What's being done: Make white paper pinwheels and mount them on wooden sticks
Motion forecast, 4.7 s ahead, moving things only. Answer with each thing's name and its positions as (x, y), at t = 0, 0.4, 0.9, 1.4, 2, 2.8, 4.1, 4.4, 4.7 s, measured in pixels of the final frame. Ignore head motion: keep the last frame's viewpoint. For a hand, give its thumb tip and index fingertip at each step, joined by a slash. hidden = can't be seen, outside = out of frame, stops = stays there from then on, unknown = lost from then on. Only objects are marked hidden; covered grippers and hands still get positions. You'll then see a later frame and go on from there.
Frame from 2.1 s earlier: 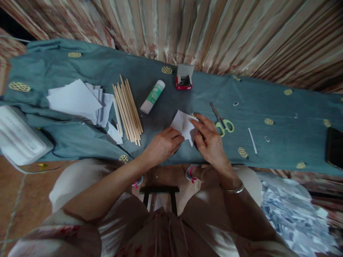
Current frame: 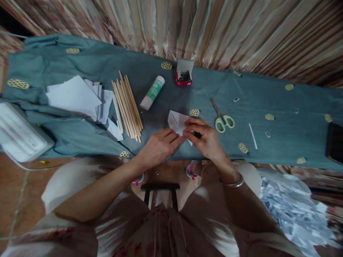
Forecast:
left hand: (180, 144)/(182, 139) (179, 143)/(180, 141) (179, 142)/(179, 141) (179, 143)/(179, 142) (180, 143)/(179, 142) (180, 142)/(178, 142) (178, 142)/(175, 142) stops
right hand: (185, 133)/(183, 135) (184, 131)/(181, 133) (186, 136)/(183, 134) (188, 135)/(179, 132) (190, 135)/(177, 131) (194, 131)/(183, 122) (194, 139)/(189, 135) (195, 139)/(190, 138) (195, 139)/(187, 137)

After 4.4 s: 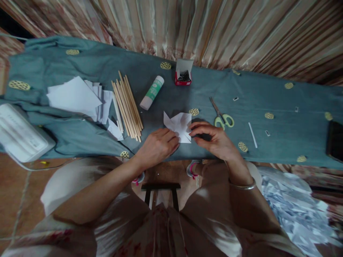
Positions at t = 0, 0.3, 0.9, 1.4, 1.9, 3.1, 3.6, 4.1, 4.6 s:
left hand: (178, 144)/(176, 143) (178, 142)/(176, 143) (178, 144)/(181, 140) (178, 144)/(179, 143) (179, 144)/(179, 143) (178, 142)/(180, 143) (178, 142)/(180, 142) (178, 143)/(178, 143) (173, 136)/(174, 137)
right hand: (195, 138)/(190, 138) (194, 138)/(187, 136) (185, 135)/(185, 137) (182, 133)/(180, 133) (185, 136)/(182, 134) (184, 135)/(178, 133) (186, 136)/(176, 134) (184, 137)/(177, 132) (191, 125)/(191, 113)

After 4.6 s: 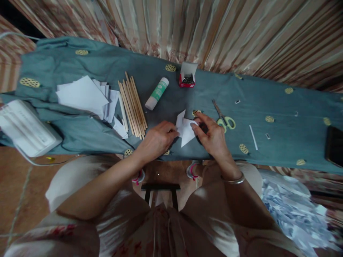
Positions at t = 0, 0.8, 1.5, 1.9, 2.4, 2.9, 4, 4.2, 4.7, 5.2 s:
white paper pinwheel: (185, 130) (189, 136) (190, 137) (188, 137) (188, 136) (188, 136) (190, 137) stops
left hand: (176, 136)/(177, 137) (185, 149)/(182, 150) (184, 149)/(181, 149) (185, 154)/(192, 150) (187, 155)/(190, 150) (187, 155)/(188, 151) (188, 158)/(191, 154) (189, 160)/(190, 157) (187, 157)/(191, 153) (188, 155)/(190, 152)
right hand: (194, 126)/(194, 114) (201, 139)/(200, 136) (199, 146)/(197, 147) (194, 142)/(191, 144) (193, 142)/(192, 144) (194, 141)/(188, 140) (197, 148)/(194, 147) (198, 152)/(195, 153) (195, 145)/(195, 146) (197, 144)/(197, 144)

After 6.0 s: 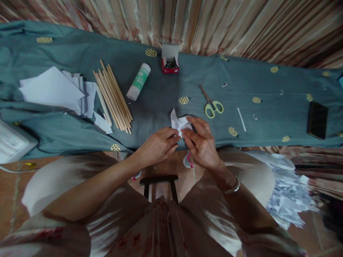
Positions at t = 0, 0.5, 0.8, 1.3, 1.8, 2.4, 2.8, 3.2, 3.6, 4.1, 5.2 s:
white paper pinwheel: (179, 126) (179, 126) (179, 125) (179, 124) (179, 123) (178, 128) (178, 126) (179, 125) (176, 110) (169, 103) (178, 108)
left hand: (177, 145)/(180, 141) (177, 144)/(180, 141) (178, 144)/(181, 141) (177, 144)/(180, 141) (177, 146)/(182, 141) (167, 131)/(171, 124) (166, 150)/(164, 142) (172, 125)/(172, 130) (182, 118)/(174, 110) (176, 106)/(170, 96) (178, 110)/(175, 97)
right hand: (185, 136)/(179, 132) (185, 135)/(178, 131) (184, 135)/(176, 127) (185, 138)/(176, 128) (186, 136)/(176, 129) (183, 139)/(177, 131) (182, 134)/(177, 132) (183, 131)/(177, 130) (179, 130)/(175, 113) (177, 121)/(183, 91) (181, 109)/(182, 96)

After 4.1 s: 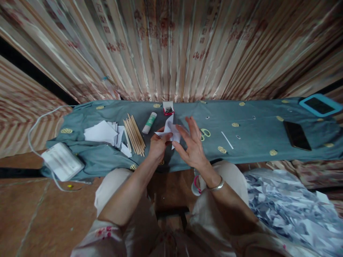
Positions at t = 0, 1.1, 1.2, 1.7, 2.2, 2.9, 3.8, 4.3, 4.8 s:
white paper pinwheel: (170, 133) (177, 136) (177, 136) (176, 133) (175, 134) (176, 132) (177, 132) stops
left hand: (174, 134)/(170, 129) (177, 137)/(174, 129) (177, 137)/(174, 129) (176, 135)/(172, 127) (176, 135)/(173, 128) (177, 133)/(173, 128) (178, 134)/(174, 128) (177, 134)/(164, 120) (177, 135)/(177, 134)
right hand: (175, 142)/(176, 126) (178, 136)/(179, 128) (178, 135)/(179, 128) (177, 136)/(178, 128) (176, 136)/(178, 130) (178, 135)/(180, 129) (179, 133)/(181, 128) stops

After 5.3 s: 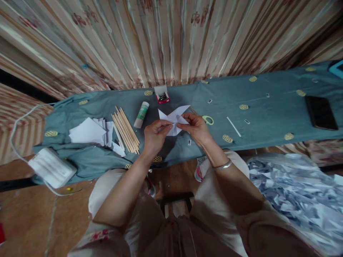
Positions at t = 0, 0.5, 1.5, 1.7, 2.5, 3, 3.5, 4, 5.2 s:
white paper pinwheel: (175, 121) (174, 122) (175, 123) (175, 123) (174, 126) (172, 123) (174, 126) (171, 123) (170, 129)
right hand: (175, 126)/(179, 119) (174, 127)/(179, 120) (173, 127)/(179, 123) (173, 127)/(179, 123) (175, 127)/(181, 123) (176, 123)/(178, 122) (175, 126)/(176, 126) (174, 126)/(174, 125) (171, 134)/(174, 133)

